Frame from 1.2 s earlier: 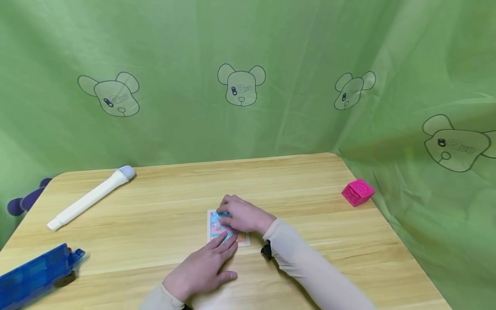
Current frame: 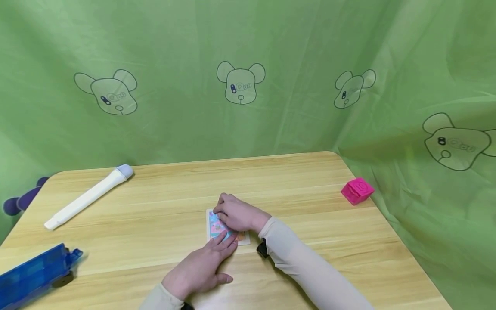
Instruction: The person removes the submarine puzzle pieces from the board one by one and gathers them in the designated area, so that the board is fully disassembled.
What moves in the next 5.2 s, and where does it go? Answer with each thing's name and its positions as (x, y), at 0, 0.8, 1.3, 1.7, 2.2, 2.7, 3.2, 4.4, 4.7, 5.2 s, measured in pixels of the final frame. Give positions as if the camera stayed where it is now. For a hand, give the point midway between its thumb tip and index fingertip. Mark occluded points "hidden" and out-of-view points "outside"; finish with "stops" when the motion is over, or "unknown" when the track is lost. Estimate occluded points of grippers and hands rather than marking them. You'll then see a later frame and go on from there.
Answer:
blue corner puzzle piece: (214, 216) (214, 214) (214, 213) (240, 198) (256, 188) (256, 186) hidden (256, 186) stops
right hand: (228, 212) (226, 211) (227, 209) (251, 193) (268, 183) (268, 180) (249, 191) (234, 215) (235, 212) (235, 207)

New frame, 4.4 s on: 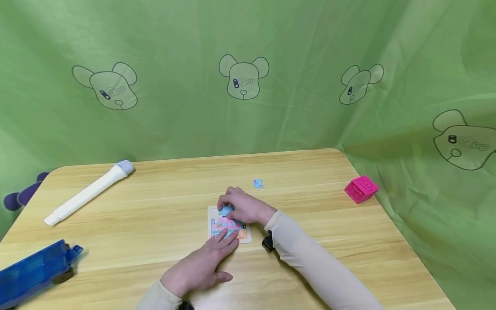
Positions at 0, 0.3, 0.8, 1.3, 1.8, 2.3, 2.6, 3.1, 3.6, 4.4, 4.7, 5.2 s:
blue edge puzzle piece: (226, 211) (226, 210) (225, 210) (260, 186) (277, 184) stops
light blue corner puzzle piece: (238, 211) (238, 211) (238, 211) (238, 211) (238, 211) (238, 211) (238, 211) (238, 211) (238, 211) (237, 209) (239, 209) (265, 193)
right hand: (236, 213) (236, 210) (237, 205) (272, 182) (289, 179) (289, 178) (290, 178) (271, 186) (247, 213) (246, 208) (248, 206) (277, 189)

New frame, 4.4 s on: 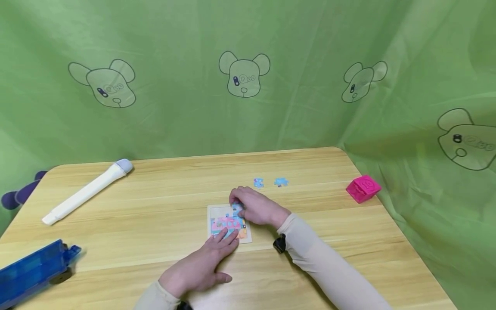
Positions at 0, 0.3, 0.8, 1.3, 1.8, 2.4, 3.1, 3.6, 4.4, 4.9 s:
light blue corner puzzle piece: (237, 208) (239, 209) (266, 192) (297, 181) (303, 180) stops
right hand: (247, 208) (249, 206) (278, 189) (309, 176) (315, 176) (311, 173) (252, 196) (232, 217) stops

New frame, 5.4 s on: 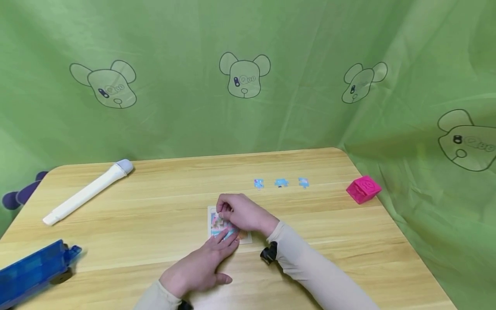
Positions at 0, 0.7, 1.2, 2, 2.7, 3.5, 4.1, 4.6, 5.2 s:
pink edge puzzle piece: (219, 220) (260, 200) stops
pink four-tab puzzle piece: (228, 222) (228, 222) (228, 222) (228, 222) (228, 222) (229, 220) (229, 218) (257, 202) (284, 201)
right hand: (233, 212) (274, 195) (275, 196) (255, 199) (240, 216) (239, 213) (241, 210) (270, 194) (296, 194)

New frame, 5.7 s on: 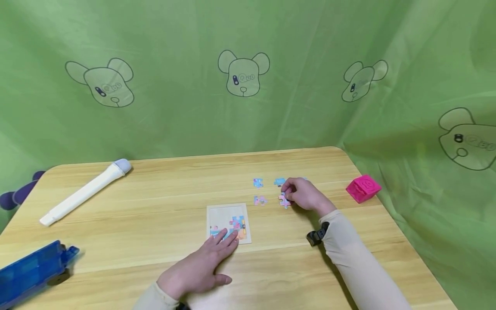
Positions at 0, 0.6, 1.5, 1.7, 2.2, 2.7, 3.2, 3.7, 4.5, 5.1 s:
pink and blue puzzle piece: (238, 221) (238, 221) (238, 221) (237, 221) (238, 220) (238, 221) (260, 210) (297, 199) (306, 197) (304, 198)
right hand: (296, 193) (279, 192) (245, 220) (246, 220) (248, 220) (248, 214) (269, 205) (307, 194) (316, 193) (312, 192)

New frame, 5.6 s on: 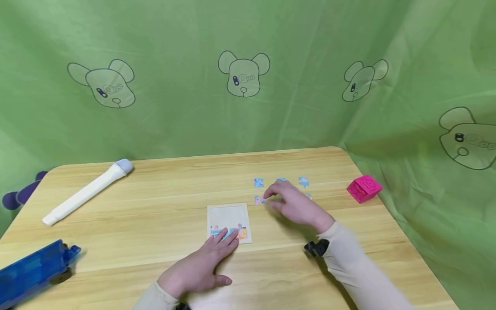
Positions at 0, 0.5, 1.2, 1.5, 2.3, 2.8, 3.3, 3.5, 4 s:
orange and blue corner puzzle piece: (215, 233) (215, 233) (215, 233) (215, 233) (217, 233) (217, 235) (216, 234) (225, 222) (256, 215)
left hand: (248, 258) (248, 258) (232, 268) stops
right hand: (279, 200) (246, 220) (243, 225) (246, 227) (231, 231) (231, 226) (231, 224) (240, 215) (268, 211)

